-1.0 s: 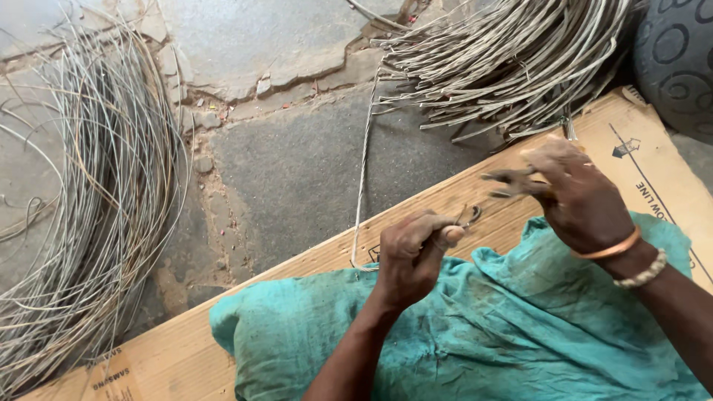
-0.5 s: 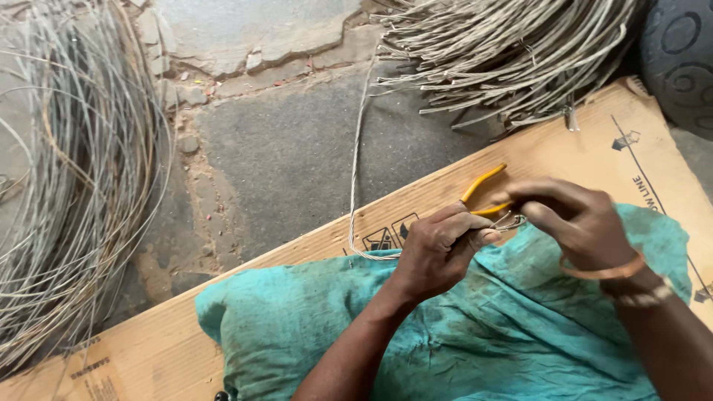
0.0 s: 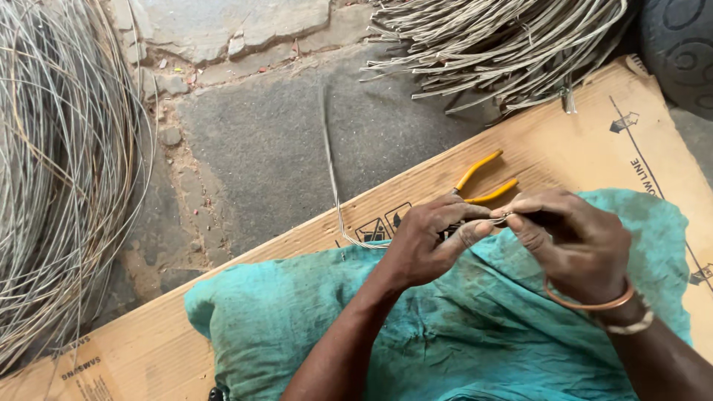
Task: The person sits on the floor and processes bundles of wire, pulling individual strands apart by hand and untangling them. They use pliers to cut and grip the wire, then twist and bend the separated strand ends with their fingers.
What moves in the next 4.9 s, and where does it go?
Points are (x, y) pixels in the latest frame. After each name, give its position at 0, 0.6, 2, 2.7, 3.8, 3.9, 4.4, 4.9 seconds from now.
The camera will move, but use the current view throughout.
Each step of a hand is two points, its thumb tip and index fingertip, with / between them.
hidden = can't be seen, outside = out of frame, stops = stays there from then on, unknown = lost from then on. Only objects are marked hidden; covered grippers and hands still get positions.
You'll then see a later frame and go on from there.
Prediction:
bent twisted wire length: (340, 212) (329, 216) (320, 230) (319, 231) (307, 221) (300, 219) (271, 232) (280, 244)
left hand: (489, 231)/(488, 215) (492, 215)/(489, 211) (481, 210)/(483, 210) (483, 216)/(483, 223) (447, 213)/(436, 204) (451, 228)/(432, 210) (449, 237)/(436, 221) (442, 237)/(434, 234)
right hand: (513, 224)/(520, 208) (512, 219)/(558, 208) (491, 226)/(518, 203) (495, 229)/(490, 202) (469, 227)/(467, 217) (466, 215)/(465, 202) (452, 228)/(452, 215) (454, 239)/(452, 227)

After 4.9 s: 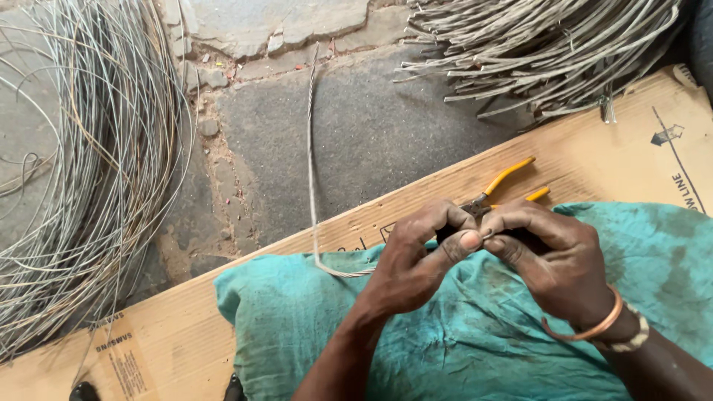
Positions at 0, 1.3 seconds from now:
bent twisted wire length: (315, 236) (324, 225)

